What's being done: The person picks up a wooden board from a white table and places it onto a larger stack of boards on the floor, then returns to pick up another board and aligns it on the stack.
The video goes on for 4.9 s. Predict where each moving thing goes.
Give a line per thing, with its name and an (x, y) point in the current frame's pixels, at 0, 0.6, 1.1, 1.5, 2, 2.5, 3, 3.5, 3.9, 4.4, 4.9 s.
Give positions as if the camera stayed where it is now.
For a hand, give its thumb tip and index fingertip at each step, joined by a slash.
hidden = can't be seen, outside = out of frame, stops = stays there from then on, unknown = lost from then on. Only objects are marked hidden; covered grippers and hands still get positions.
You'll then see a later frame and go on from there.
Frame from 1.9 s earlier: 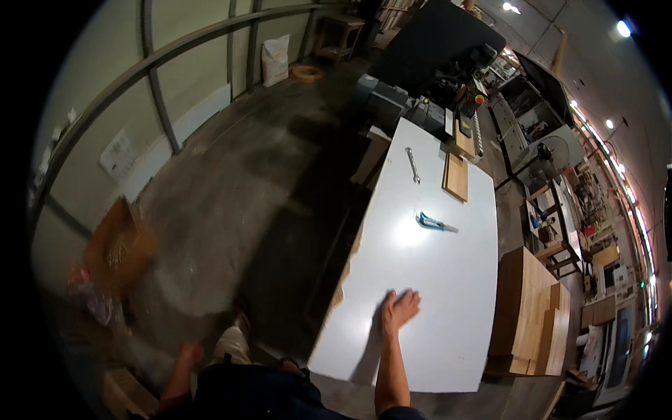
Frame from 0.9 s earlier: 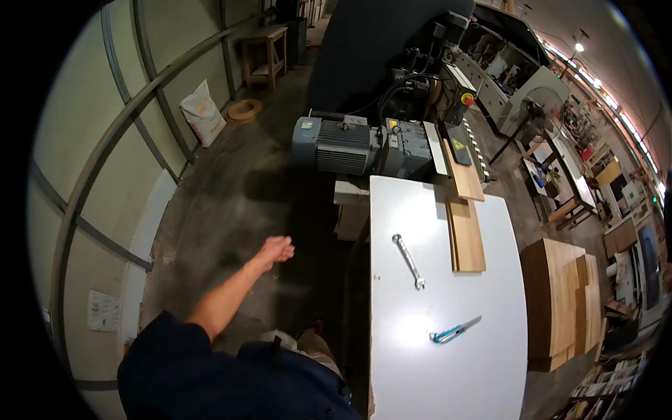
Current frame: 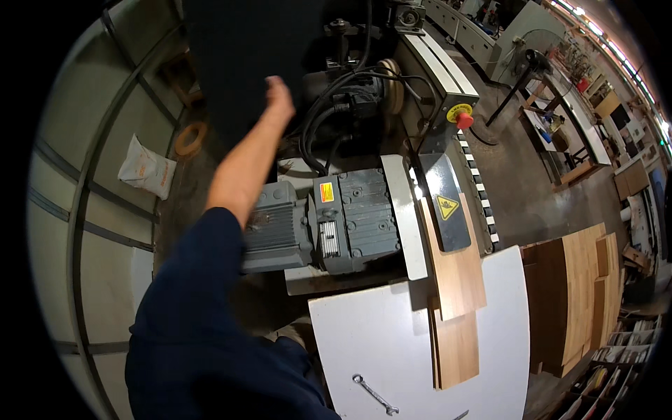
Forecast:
left hand: (270, 75)/(278, 89) (291, 72)/(305, 83) (284, 86)/(287, 100) (286, 193)/(286, 183) outside outside outside outside outside outside outside
right hand: outside outside outside outside outside outside outside outside outside outside (528, 402)/(525, 395)

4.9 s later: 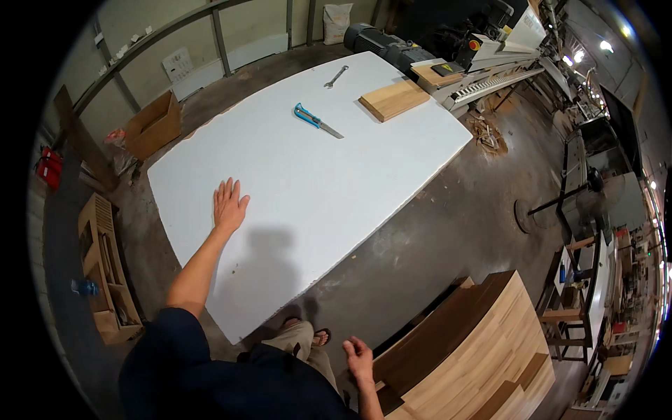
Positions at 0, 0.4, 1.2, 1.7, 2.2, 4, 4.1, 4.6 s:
stack of wooden boards: (394, 100) (394, 100) (402, 107) (413, 116) stops
light wooden board: (437, 76) (437, 76) (437, 76) (422, 85) (429, 68) (444, 91) stops
light wooden board: hidden hidden hidden hidden (454, 58) (427, 85) stops
left hand: (247, 198)/(237, 182) (330, 177)/(319, 159) (395, 117)/(378, 105) (398, 105)/(391, 108) (385, 81)/(380, 82) (403, 107)/(396, 109) (404, 104)/(398, 106) (402, 88)/(399, 87)
right hand: (345, 343)/(351, 337) (415, 313)/(418, 311) (448, 130)/(443, 134) (416, 104)/(408, 103) (453, 72)/(452, 66) (423, 106)/(421, 105) (423, 109)/(421, 109) (447, 78)/(450, 72)

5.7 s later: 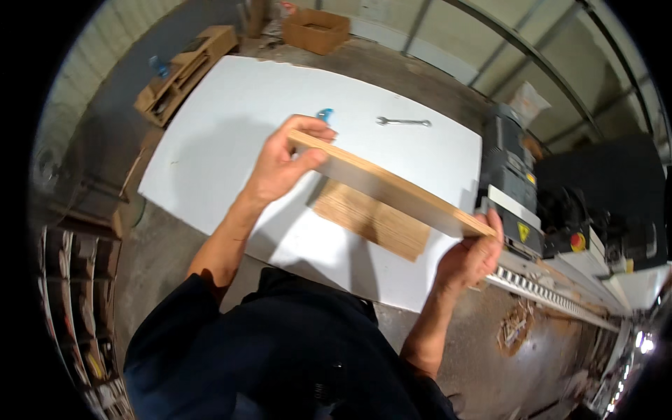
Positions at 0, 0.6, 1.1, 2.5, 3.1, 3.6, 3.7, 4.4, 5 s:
light wooden board: (391, 187) (417, 218) (406, 222) (359, 221) stops
light wooden board: hidden (523, 246) (523, 246) (428, 218) (398, 191) (388, 185) (387, 183) (372, 184) (373, 195)
left hand: (328, 156)/(328, 132) (353, 158)/(352, 147) (354, 159)/(354, 157) (384, 182)/(388, 182) (331, 155)/(338, 148) (313, 162)/(321, 148) (316, 158)/(320, 145) (308, 144)/(313, 144) (319, 136)/(327, 143)
right hand: (497, 240)/(492, 213) (471, 242)/(488, 232) (472, 243)/(476, 236) (378, 245)/(373, 246) (482, 220)/(474, 214) (479, 223)/(473, 207) (477, 221)/(472, 207) (467, 201)/(452, 202) (463, 213)/(447, 212)

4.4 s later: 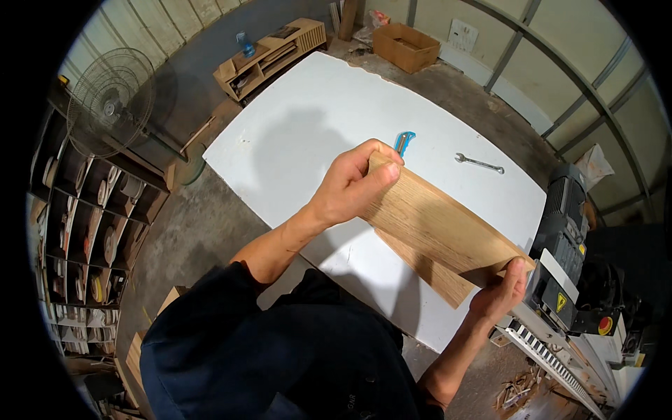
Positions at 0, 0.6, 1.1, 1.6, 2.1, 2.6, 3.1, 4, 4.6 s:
stack of wooden boards: (430, 273) (430, 273) (430, 273) (430, 273) (466, 256) (462, 262) (458, 276) (513, 381) (491, 287)
light wooden board: (443, 224) (439, 234) (445, 246) (433, 251) (433, 251) hidden hidden hidden hidden
left hand: (395, 170)/(398, 171) (404, 163)/(409, 171) (415, 168)/(419, 180) (412, 198)/(402, 193) (415, 220)/(410, 214) (389, 229)/(395, 198) (397, 225)/(401, 186) (408, 215)/(409, 187) (389, 244)/(393, 202)
right hand: (522, 262)/(508, 259) (514, 272)/(500, 266) (498, 283)/(487, 277) (474, 277)/(485, 282) (468, 272)/(466, 278) (452, 287)/(480, 275) (457, 280)/(476, 268) (494, 283)/(496, 272) (454, 295)/(479, 280)

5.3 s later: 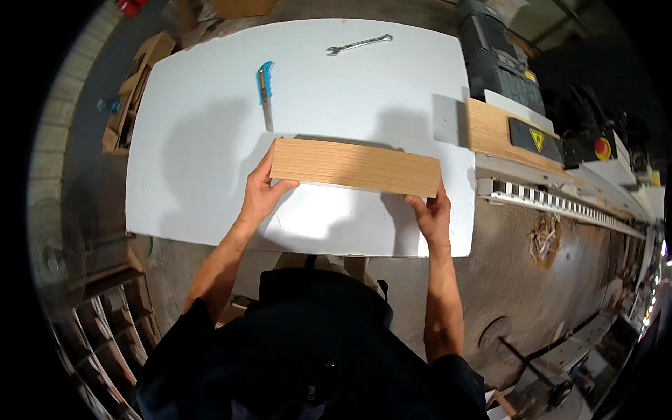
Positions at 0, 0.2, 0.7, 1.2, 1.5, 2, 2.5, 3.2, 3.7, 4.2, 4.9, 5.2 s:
stack of wooden boards: (355, 168) (358, 179) (323, 334) (233, 363) (210, 369) (219, 386) (233, 391) (235, 395) (235, 395) (236, 395) (240, 399) (240, 399)
left hand: (295, 182)/(281, 142) (294, 185)/(291, 142) (308, 284)/(344, 276) (248, 356)/(272, 364) (229, 374)/(246, 381) (238, 398)/(243, 397) (250, 404)/(256, 399) (255, 407)/(266, 403) (249, 394)/(246, 392) (249, 394)/(246, 392) (225, 364)/(225, 359) (227, 303)/(234, 298)
right hand: (407, 196)/(428, 168) (406, 219)/(436, 194) (304, 362)/(333, 371) (211, 360)/(220, 366) (191, 362)/(197, 367) (199, 378)/(202, 378) (217, 386)/(218, 383) (218, 391)/(220, 388) (218, 394)/(221, 391) (218, 394)/(221, 390) (218, 389)/(221, 386) (232, 386)/(237, 385)

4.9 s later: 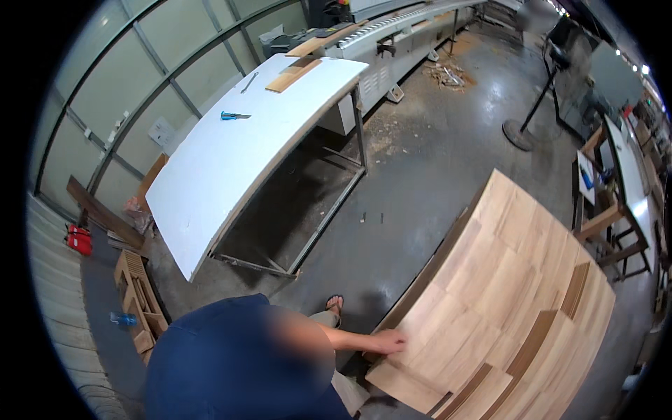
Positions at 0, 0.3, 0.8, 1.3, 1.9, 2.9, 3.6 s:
light wooden board: hidden hidden (322, 37) (322, 37) (322, 37) (321, 43) (295, 78)
left hand: (405, 349)/(400, 349) (318, 234)/(320, 228) (271, 186)/(259, 174) (273, 155)/(257, 148) (277, 113)/(263, 115) (299, 81)/(292, 81) (271, 107)/(270, 108)
right hand: (448, 416)/(447, 414) (447, 374)/(452, 374) (431, 264)/(435, 262) (427, 196)/(424, 198) (381, 102)/(380, 106) (320, 61)/(319, 67) (331, 73)/(330, 76)

